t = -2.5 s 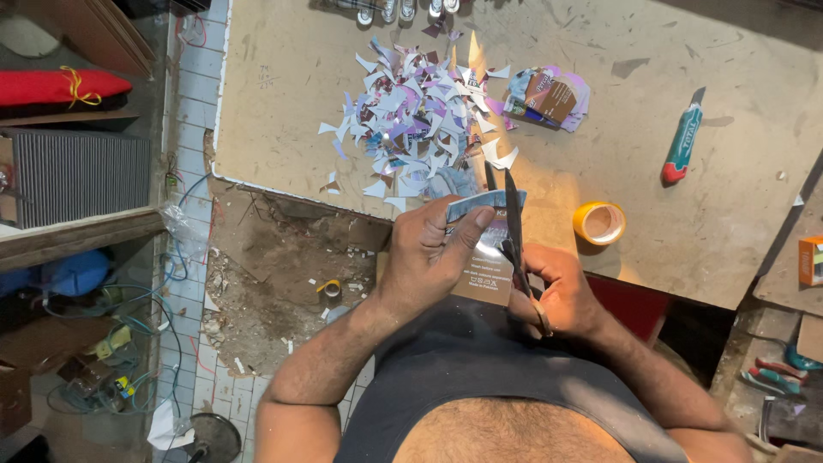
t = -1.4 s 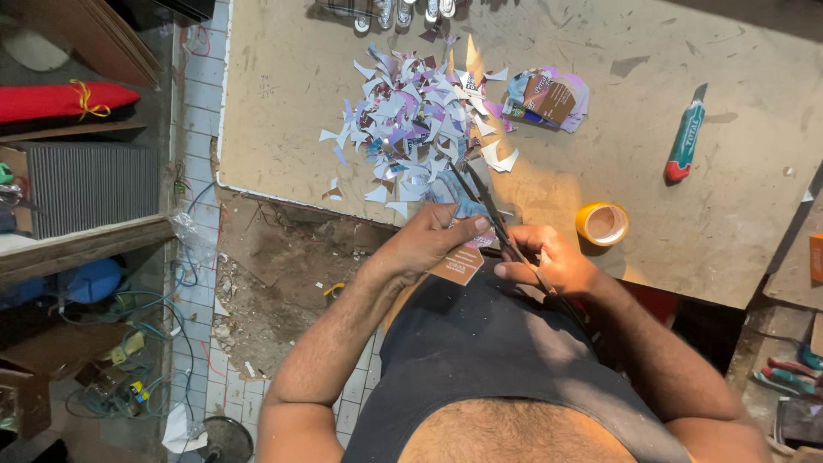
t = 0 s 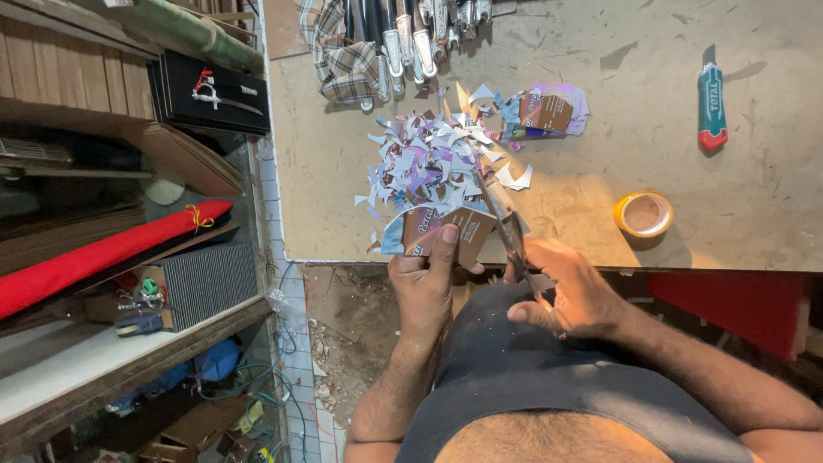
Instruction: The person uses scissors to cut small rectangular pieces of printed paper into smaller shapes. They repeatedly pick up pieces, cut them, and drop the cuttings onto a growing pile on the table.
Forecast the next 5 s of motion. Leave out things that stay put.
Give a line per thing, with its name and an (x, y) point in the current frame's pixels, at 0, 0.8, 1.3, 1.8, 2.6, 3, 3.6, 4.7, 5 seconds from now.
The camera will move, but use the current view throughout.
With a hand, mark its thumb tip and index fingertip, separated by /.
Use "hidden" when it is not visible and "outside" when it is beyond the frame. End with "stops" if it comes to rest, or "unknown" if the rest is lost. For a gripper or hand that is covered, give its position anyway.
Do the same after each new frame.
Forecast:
large metal scissors: (513, 242) (502, 256) (505, 252) (509, 247) (527, 221) (514, 199) (514, 190) stops
brown printed card: (441, 231) (453, 237) (459, 240) (467, 236) (489, 187) (561, 106) stops
stack of printed cards: (448, 224) (448, 224) (448, 224) (448, 224) (448, 224) (448, 224) (448, 230) (504, 211) (503, 208)
left hand: (449, 233)/(461, 227) (454, 238)/(461, 227) (466, 245)/(476, 236) (470, 240)/(479, 240) (479, 213)/(485, 200) (451, 235)/(442, 224) (454, 234)/(440, 220) (466, 239)/(452, 188) (465, 236)/(451, 198)
right hand: (512, 318)/(517, 276) (506, 301)/(522, 293) (524, 304)/(543, 291) (524, 286)/(558, 273) (501, 196)/(497, 180) (507, 197)/(517, 179) (470, 230)/(483, 211) (532, 208)/(548, 195) (531, 208)/(546, 192)

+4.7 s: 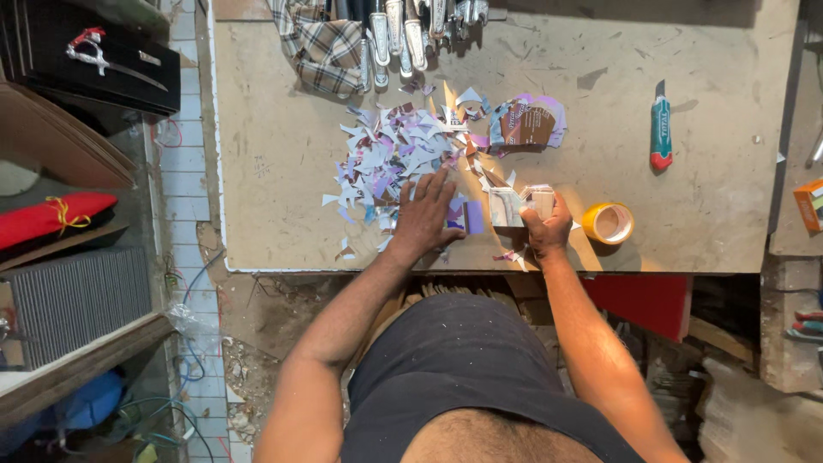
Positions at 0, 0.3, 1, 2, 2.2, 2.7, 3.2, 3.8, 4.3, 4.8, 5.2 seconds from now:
stack of printed cards: (519, 206) (521, 202) (513, 216) (582, 215) (556, 212) (511, 225) (508, 221) (511, 211) (479, 222) stops
purple card: (468, 216) (466, 216) (475, 191) hidden hidden hidden hidden hidden hidden hidden hidden
pile of paper cuttings: (396, 157) (396, 157) (396, 157) (396, 157) (393, 156) (393, 154) (365, 172) (368, 155) (373, 183) stops
left hand: (461, 238)/(450, 186) (460, 234)/(451, 195) (454, 197)/(458, 186) (482, 262)/(482, 208) (452, 237)/(445, 191) (494, 153)/(497, 106) (450, 160)/(450, 125) (442, 149)/(442, 124) (458, 231)/(456, 199) (457, 232)/(468, 199) (457, 229)/(466, 193)
right hand: (525, 207)/(534, 196) (526, 206)/(535, 193) (524, 230)/(525, 211) (606, 229)/(602, 205) (575, 226)/(576, 207) (525, 227)/(544, 207) (523, 222)/(538, 207) (525, 212)/(538, 196) (489, 232)/(499, 206) (488, 232)/(486, 206) (486, 235)/(517, 192)

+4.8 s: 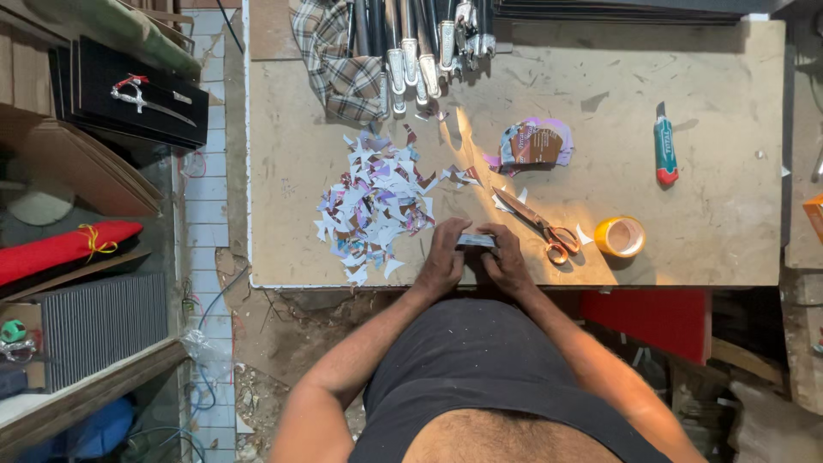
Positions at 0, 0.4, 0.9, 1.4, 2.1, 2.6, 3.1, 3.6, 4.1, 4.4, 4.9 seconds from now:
stack of printed cards: (476, 240) (479, 243) (476, 240) (466, 241) (463, 241) (465, 243) (468, 242) (469, 244) (476, 258) stops
blue and white printed card: hidden hidden hidden hidden hidden hidden hidden hidden (474, 215) (465, 203) (457, 236)
left hand: (455, 253)/(465, 220) (455, 250)/(463, 214) (447, 247)/(464, 218) (458, 247)/(442, 221) (456, 246)/(441, 221) (458, 246)/(444, 221) (459, 247)/(446, 221) (453, 244)/(459, 228) (465, 217)/(457, 198) (463, 197)/(468, 188) (455, 228)/(461, 222)
right hand: (485, 255)/(483, 228) (483, 257)/(512, 215) (495, 249)/(510, 214) (489, 233)/(482, 222) (487, 245)/(497, 226) (484, 243)/(495, 227) (484, 241)/(495, 212) (493, 243)/(482, 224) (486, 236)/(487, 215) (511, 227)/(511, 207) (541, 244)/(545, 236)

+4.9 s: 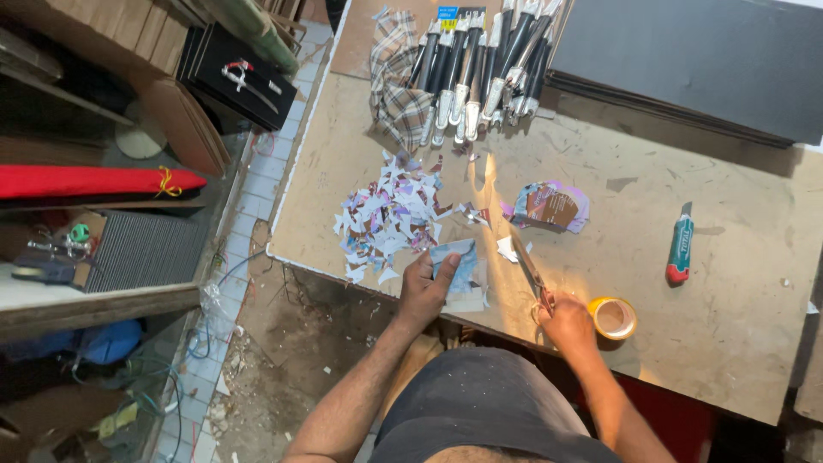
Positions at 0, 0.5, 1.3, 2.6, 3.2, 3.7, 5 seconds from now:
large metal scissors: (538, 284) (519, 311) (500, 324) (516, 277) (479, 309) (494, 302) (545, 293)
blue and white printed card: (454, 266) (459, 292) (445, 318) (457, 308) (430, 280) (424, 277) (441, 268)
left hand: (454, 258)/(463, 255) (456, 270)/(468, 266) (451, 295)/(461, 289) (462, 310)/(475, 310) (439, 276)/(452, 277) (438, 279)/(448, 267) (458, 274)/(463, 273)
right hand: (540, 308)/(547, 302) (512, 363)/(505, 331) (497, 365)/(489, 351) (497, 327)/(493, 309) (466, 363)/(471, 322) (484, 350)/(500, 343) (545, 328)/(564, 322)

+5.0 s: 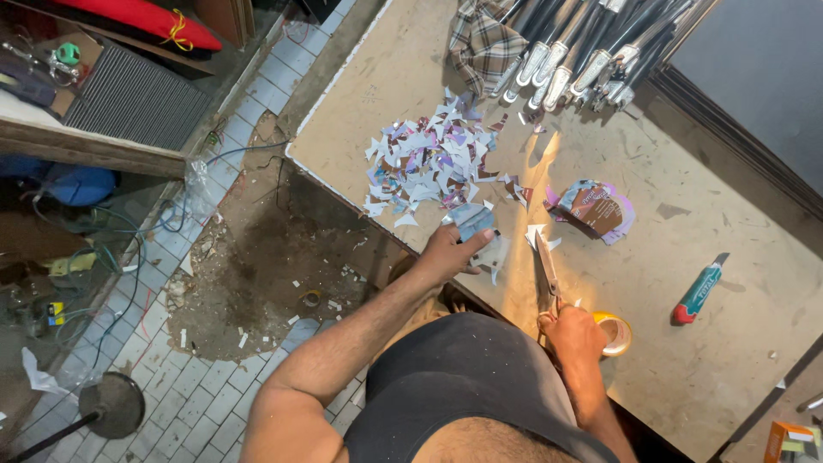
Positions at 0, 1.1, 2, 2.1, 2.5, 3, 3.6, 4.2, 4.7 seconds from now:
stack of printed cards: (490, 252) (488, 242) (484, 249) (484, 249) (495, 247) (483, 234) (497, 240) (507, 241) (517, 242)
blue and white printed card: (472, 225) (603, 203) stops
blue and white printed card: hidden hidden hidden hidden hidden hidden hidden (530, 228) (500, 204)
left hand: (488, 236)/(488, 236) (461, 242)/(454, 230) (477, 237)/(467, 224) (477, 235)/(467, 222) (480, 237)/(471, 224) (460, 235)/(461, 212) (472, 237)/(481, 227) (528, 228)/(536, 219) (499, 205)/(509, 200)
right hand: (540, 313)/(558, 313) (494, 262)/(510, 262) (500, 260)/(516, 250) (501, 259)/(518, 249) (513, 249)/(520, 247) (502, 248)/(508, 239) (499, 248)/(498, 234) (522, 258)/(530, 240) (557, 308)/(571, 299)

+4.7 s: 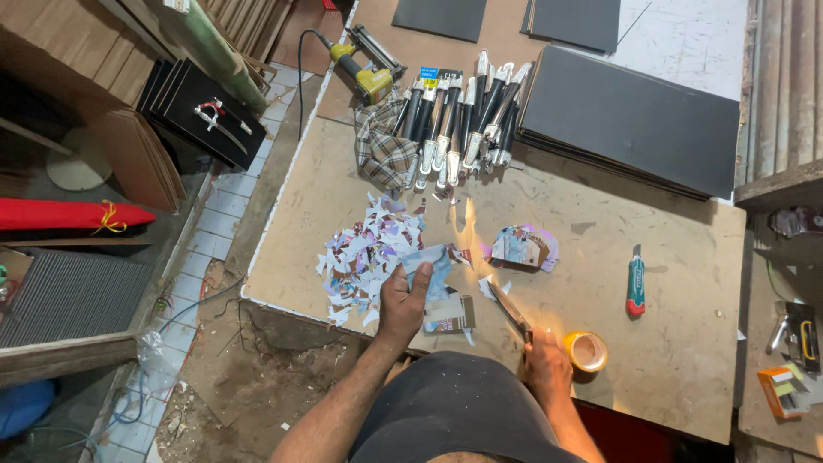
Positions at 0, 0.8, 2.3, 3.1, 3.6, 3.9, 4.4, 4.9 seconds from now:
large metal scissors: (521, 323) (524, 312) (468, 332) (476, 288) (467, 309) (457, 311) (462, 321) (464, 326)
blue and white printed card: (428, 270) (426, 286) (426, 332) (424, 301) (411, 278) (418, 277) (416, 280) (421, 297)
left hand: (426, 271)/(435, 265) (424, 268)/(436, 261) (436, 308)/(442, 319) (410, 281)/(427, 281) (421, 281)/(429, 285) (431, 281)/(435, 290) (429, 280)/(430, 266) (430, 302)/(432, 311)
right hand: (524, 347)/(532, 335) (504, 354)/(505, 349) (464, 367)/(464, 353) (450, 328)/(448, 321) (451, 348)/(451, 328) (434, 355)/(445, 318) (449, 353)/(450, 337) (457, 360)/(463, 345)

